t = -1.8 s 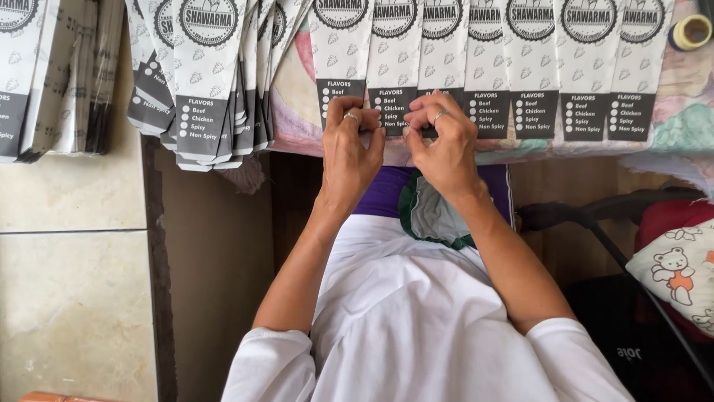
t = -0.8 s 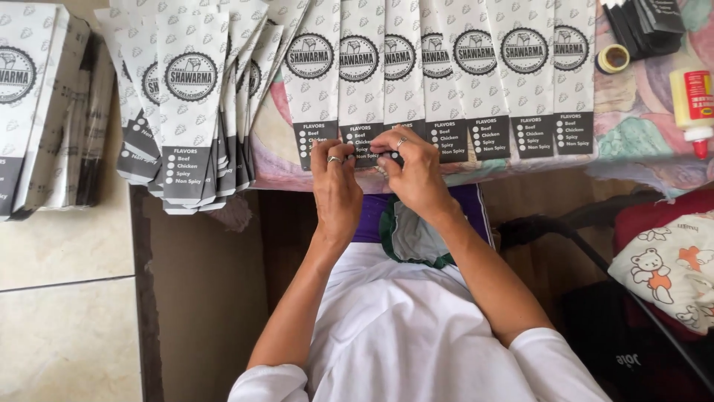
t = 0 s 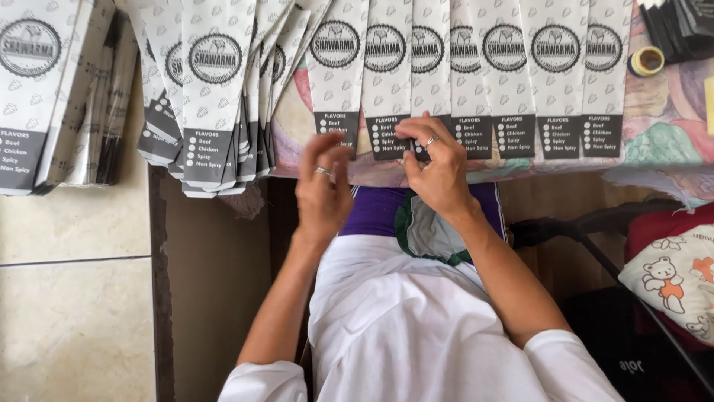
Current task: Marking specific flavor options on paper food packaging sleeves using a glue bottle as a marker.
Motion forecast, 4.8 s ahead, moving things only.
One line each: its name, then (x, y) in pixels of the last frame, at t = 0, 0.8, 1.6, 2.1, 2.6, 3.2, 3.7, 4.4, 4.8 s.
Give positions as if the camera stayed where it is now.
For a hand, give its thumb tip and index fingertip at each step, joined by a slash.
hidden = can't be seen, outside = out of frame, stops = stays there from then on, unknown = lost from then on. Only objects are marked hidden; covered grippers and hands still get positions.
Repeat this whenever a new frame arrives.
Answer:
bunch of shawarma paper sleeves: (466, 76) (466, 76) (466, 76) (466, 76) (466, 76) (471, 70) (467, 70) (463, 78) (457, 96)
left hand: (345, 156)/(349, 147) (321, 159)/(322, 160) (315, 149)/(318, 137) (322, 149)/(309, 132) (314, 148)/(319, 137) (355, 89)/(335, 67) (414, 97)/(373, 52) (475, 65)/(425, 43) (472, 61)/(431, 60)
right hand: (401, 147)/(395, 130) (350, 156)/(353, 159) (350, 152)/(350, 143) (345, 151)/(349, 142) (364, 151)/(357, 138) (610, 97)/(654, 68) (531, 105)/(580, 68) (494, 116)/(548, 58) (485, 105)/(527, 65)

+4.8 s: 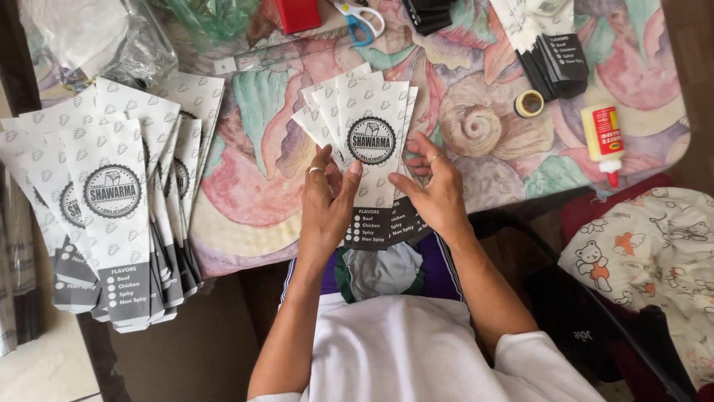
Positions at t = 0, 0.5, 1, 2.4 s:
bunch of shawarma paper sleeves: (370, 154) (383, 151) (360, 142) (362, 141)
left hand: (356, 163)/(327, 150) (355, 168)/(335, 154) (323, 176)/(293, 151) (383, 269)/(380, 275)
right hand: (387, 179)/(417, 134) (372, 188)/(404, 134) (423, 141)/(450, 92) (407, 266)/(411, 263)

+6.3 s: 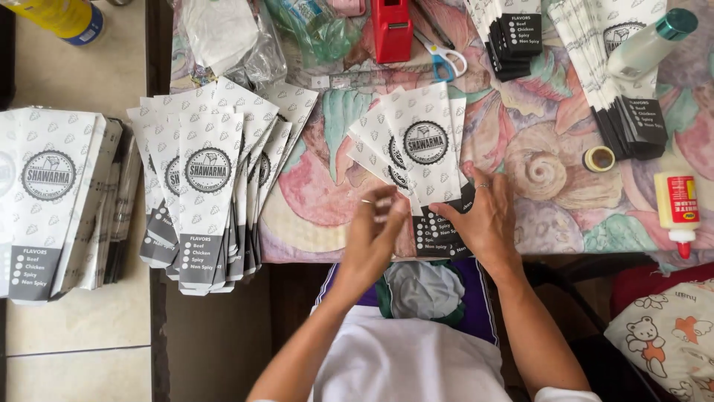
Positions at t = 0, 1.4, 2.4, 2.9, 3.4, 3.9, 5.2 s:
bunch of shawarma paper sleeves: (424, 162) (402, 171) (437, 176) (433, 193) (426, 192) stops
left hand: (401, 200)/(388, 185) (405, 179)/(379, 144) (381, 190)/(352, 161) (380, 194)/(362, 160) (378, 194)/(362, 157) (378, 191)/(362, 157) (381, 188)/(363, 156)
right hand: (430, 207)/(472, 168) (467, 213)/(506, 152) (532, 193)/(544, 171) (542, 183)/(551, 183) (562, 190)/(535, 160) (514, 188)/(518, 186) (516, 189)/(520, 189)

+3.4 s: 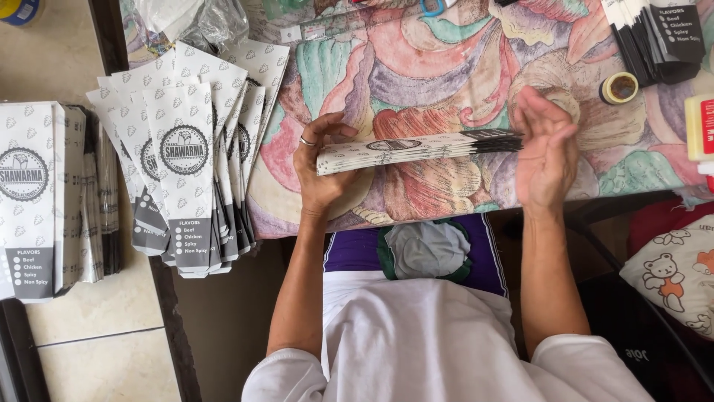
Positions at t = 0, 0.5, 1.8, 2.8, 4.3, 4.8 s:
bunch of shawarma paper sleeves: (421, 148) (419, 147) (418, 143) (419, 141) (416, 152) (376, 198)
left hand: (363, 159)/(341, 118) (363, 154)/(341, 118) (365, 152)/(341, 117) (369, 151)/(341, 115) (366, 163)/(354, 139) (529, 218)/(520, 175)
right hand: (570, 132)/(539, 100) (516, 135)/(520, 132) (519, 136)/(524, 135) (517, 131)/(522, 127) (500, 150)/(507, 142) (506, 190)/(583, 128)

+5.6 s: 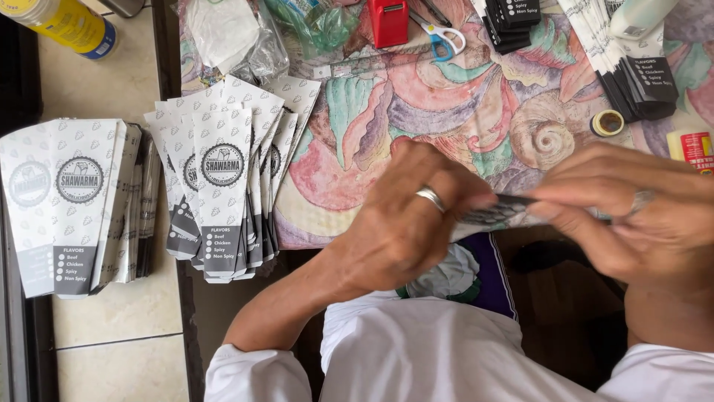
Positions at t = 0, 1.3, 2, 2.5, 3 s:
bunch of shawarma paper sleeves: (491, 209) (421, 170) (454, 92) hidden hidden
left hand: (444, 182)/(443, 186) (374, 175)/(366, 149) (316, 134)/(301, 111) (189, 186)/(175, 174) (272, 177)/(236, 152)
right hand: (543, 189)/(541, 188) (477, 171)/(479, 155) (523, 111)/(533, 94) outside unknown

